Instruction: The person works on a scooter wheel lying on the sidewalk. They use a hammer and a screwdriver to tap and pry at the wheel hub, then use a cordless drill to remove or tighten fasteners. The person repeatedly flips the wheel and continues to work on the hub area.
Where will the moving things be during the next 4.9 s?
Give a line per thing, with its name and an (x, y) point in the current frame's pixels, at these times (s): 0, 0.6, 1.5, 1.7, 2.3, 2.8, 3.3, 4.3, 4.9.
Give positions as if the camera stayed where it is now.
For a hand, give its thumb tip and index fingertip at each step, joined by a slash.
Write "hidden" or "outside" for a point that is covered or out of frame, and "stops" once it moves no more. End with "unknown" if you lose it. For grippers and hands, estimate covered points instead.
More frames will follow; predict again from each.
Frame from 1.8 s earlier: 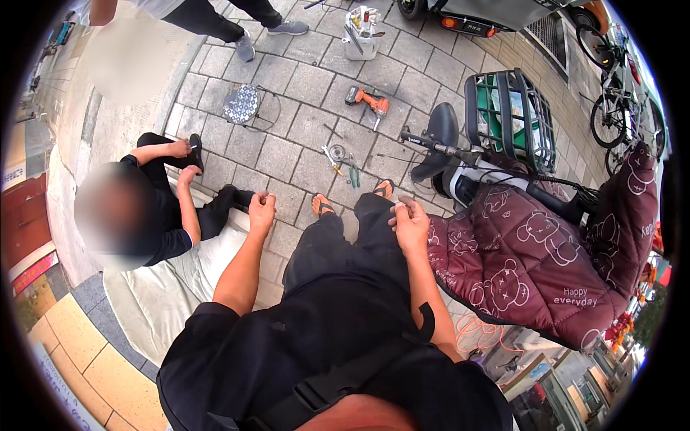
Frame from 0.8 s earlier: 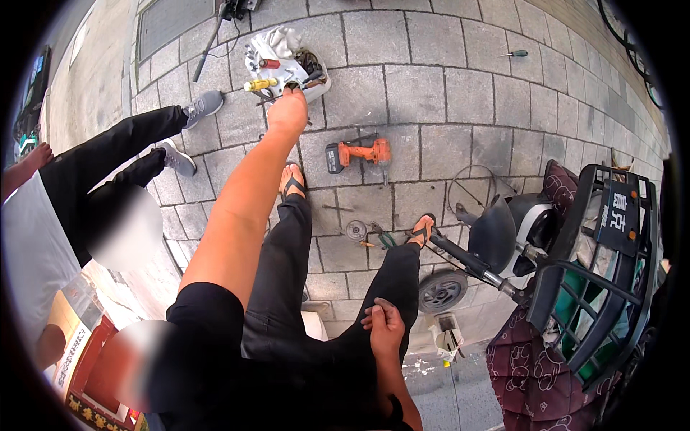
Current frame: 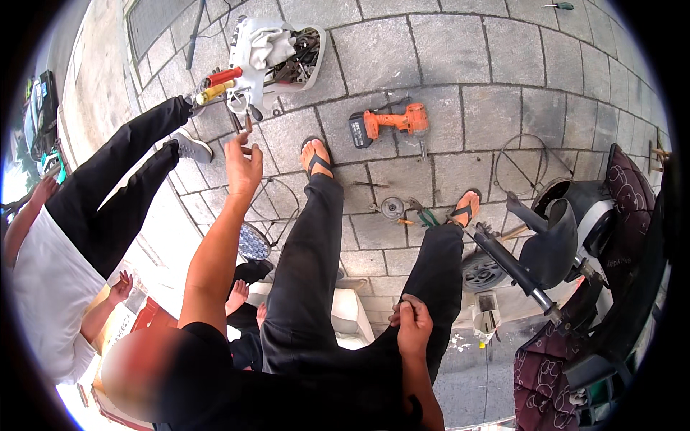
left hand: (258, 146)/(252, 133) (298, 65)/(298, 65) (299, 66)/(297, 64) (316, 90)/(309, 83) (288, 56)/(280, 54) (282, 53)/(274, 56) (274, 39)/(271, 47) (274, 54)/(265, 53) (274, 61)/(265, 62)
right hand: (406, 305)/(405, 298) (408, 299)/(407, 294) (409, 297)/(408, 293) (411, 298)/(409, 294) (412, 294)/(409, 291) (402, 292)/(401, 288) (399, 288)/(397, 284) (397, 281)/(395, 278) (395, 281)/(393, 278)

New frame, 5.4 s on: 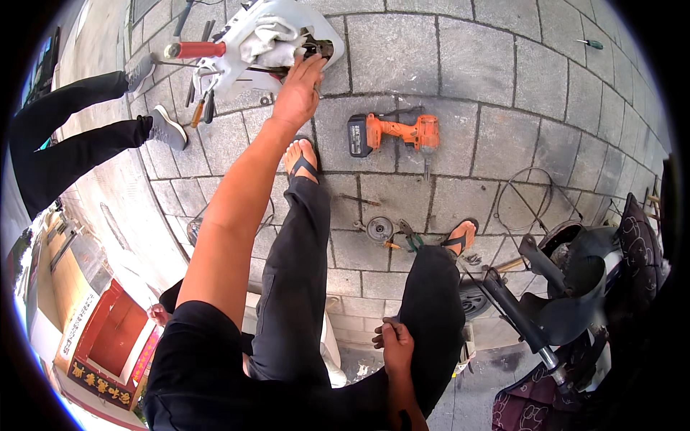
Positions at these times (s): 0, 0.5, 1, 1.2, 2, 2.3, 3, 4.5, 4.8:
thin metal punch (screwdriver-like rod): (305, 59) (245, 213) (114, 138) (151, 201) (383, 352) (433, 324) hidden hidden hidden
left hand: (320, 76)/(326, 60) (244, 196)/(266, 181) (107, 119)/(128, 107) (151, 186)/(183, 170) (390, 358)/(379, 342) (438, 331)/(431, 316) (445, 330)/(441, 316) (558, 391)/(557, 383) (552, 396)/(549, 390)
right hand: (386, 327)/(384, 322) (412, 388)/(414, 371) outside outside outside outside/(445, 426) outside/(450, 427) (576, 378)/(578, 370) (578, 373)/(581, 367)

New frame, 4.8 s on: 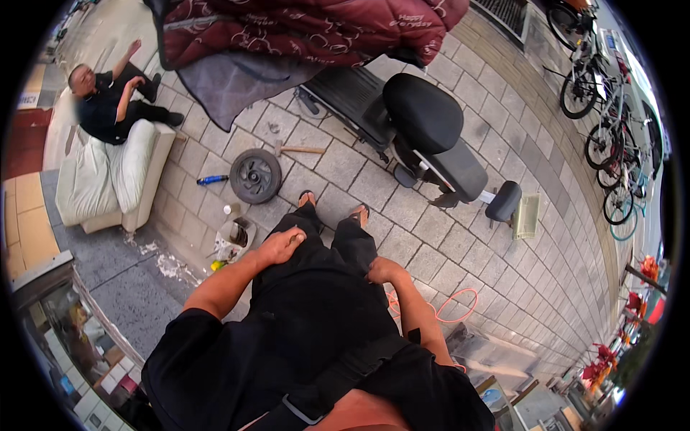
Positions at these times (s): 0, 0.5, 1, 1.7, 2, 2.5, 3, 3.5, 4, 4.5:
thin metal punch (screwdriver-like rod): hidden (238, 300) (256, 275) (250, 176) (249, 168) (260, 166) stops
left hand: (302, 237)/(302, 237) (247, 294)/(255, 303) (264, 275)/(267, 279) (253, 181)/(252, 183) (246, 174)/(245, 169) (240, 193)/(234, 194) (244, 187)/(237, 192) stops
right hand: (369, 280)/(374, 278) (352, 306)/(356, 305) (301, 268)/(306, 261) (251, 182)/(248, 179) (248, 166)/(254, 167) (262, 155)/(264, 157) (258, 159)/(262, 162) (254, 169)/(257, 168) (255, 163)/(261, 162) (252, 164)/(258, 160)

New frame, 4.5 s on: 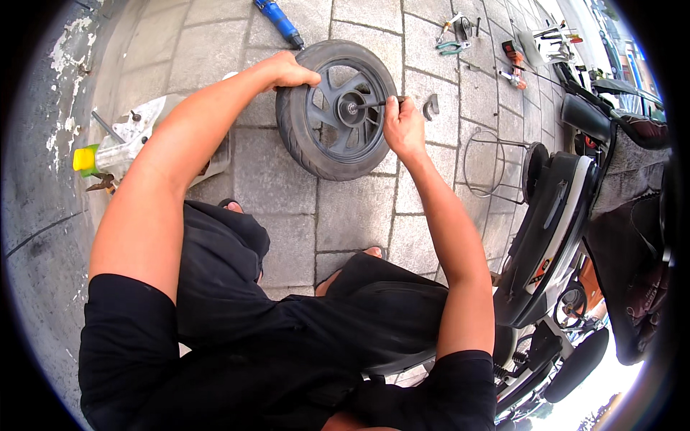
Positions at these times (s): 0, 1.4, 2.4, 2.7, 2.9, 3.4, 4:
scooter wheel with tire: (339, 110) (286, 123) (278, 113) stops
thin metal punch (screwdriver-like rod): (377, 105) (320, 117) (316, 105) (321, 107) (316, 106) (324, 114) (319, 115)
left hand: (315, 82)/(303, 81) (250, 108)/(224, 97) (230, 94)/(215, 62) (290, 104)/(303, 77) (300, 121)/(318, 94) (323, 120)/(327, 113) (317, 122)/(321, 111)
right hand: (390, 98)/(395, 107) (329, 118)/(333, 118) (314, 108)/(327, 116) (316, 113)/(325, 115) (314, 112)/(321, 115) (408, 171)/(422, 162) (403, 156)/(409, 166)

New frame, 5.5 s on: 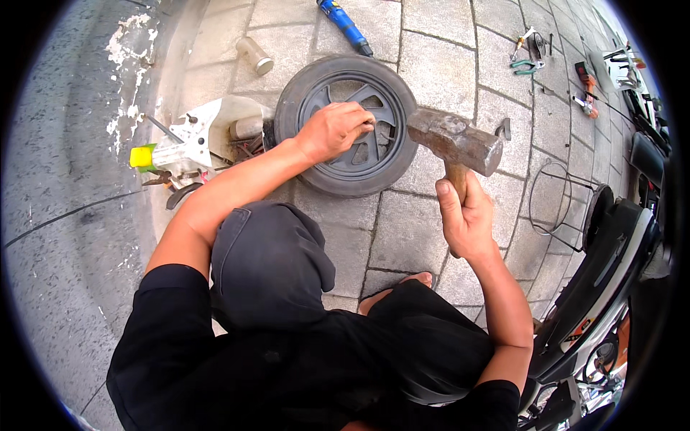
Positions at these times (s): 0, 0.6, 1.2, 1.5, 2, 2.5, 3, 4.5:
scooter wheel with tire: (347, 126) (347, 126) (349, 125) (349, 125) (348, 140) (349, 139) (354, 138) (359, 148)
wooden-handled hammer: (457, 162) (445, 217) (438, 194) stops
thin metal punch (screwdriver-like rod): (369, 122) (370, 123) (367, 130) (364, 137) (379, 160) (392, 159) (389, 161) (330, 190)
small jar with white lid: (254, 55) (254, 55) (254, 55) (245, 56) (278, 82) hidden hidden (254, 68)
cut-open plastic tool jug with yellow cap: (210, 140) (210, 140) (210, 140) (210, 140) (210, 140) (210, 140) (230, 160) (221, 149)
left hand: (369, 128)/(372, 120) (371, 131)/(374, 122) (305, 12)/(294, 11) (266, 69)/(234, 67) (270, 95)/(288, 74) (276, 108)/(297, 90) (300, 99)/(314, 85) (276, 105)/(270, 97)
right hand: (439, 185)/(444, 180) (430, 178)/(444, 165) (355, 119)/(360, 122) (354, 126)/(356, 129) (365, 149)/(365, 147) (375, 147)/(372, 150) (372, 148)/(373, 149) (309, 188)/(320, 158)

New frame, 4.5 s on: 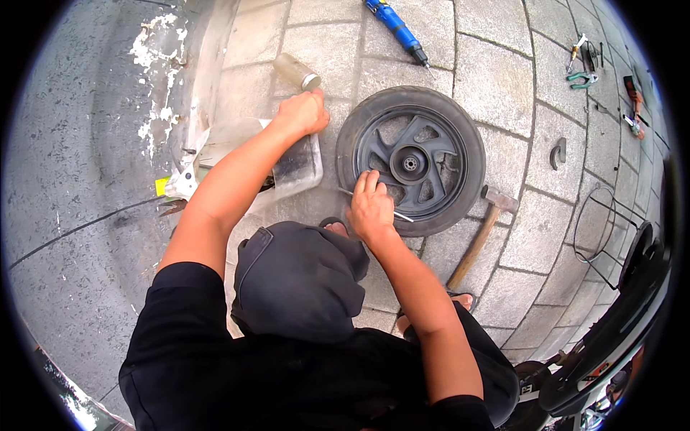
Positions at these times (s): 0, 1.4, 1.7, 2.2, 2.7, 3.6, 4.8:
scooter wheel with tire: (411, 162) (413, 142) (412, 137) (410, 136) (414, 147) stops
wooden-handled hammer: (483, 231) (483, 231) (483, 231) (483, 231) (483, 231) (483, 231) (585, 296)
thin metal punch (screwdriver-like rod): (379, 207) (383, 193) (397, 191) (481, 144) (467, 144) (464, 150) (468, 157)
left hand: (323, 113)/(316, 104) (355, 154)/(352, 125) (358, 150)/(355, 119) (347, 140)/(343, 106) (392, 131)/(403, 113) (450, 158)/(472, 138) (459, 160)/(466, 151)
right hand: (358, 203)/(370, 172) (349, 198)/(379, 156) (368, 183)/(387, 160) (508, 140)/(498, 144) (469, 148)/(476, 142) (457, 157)/(462, 152) (586, 317)/(564, 263)

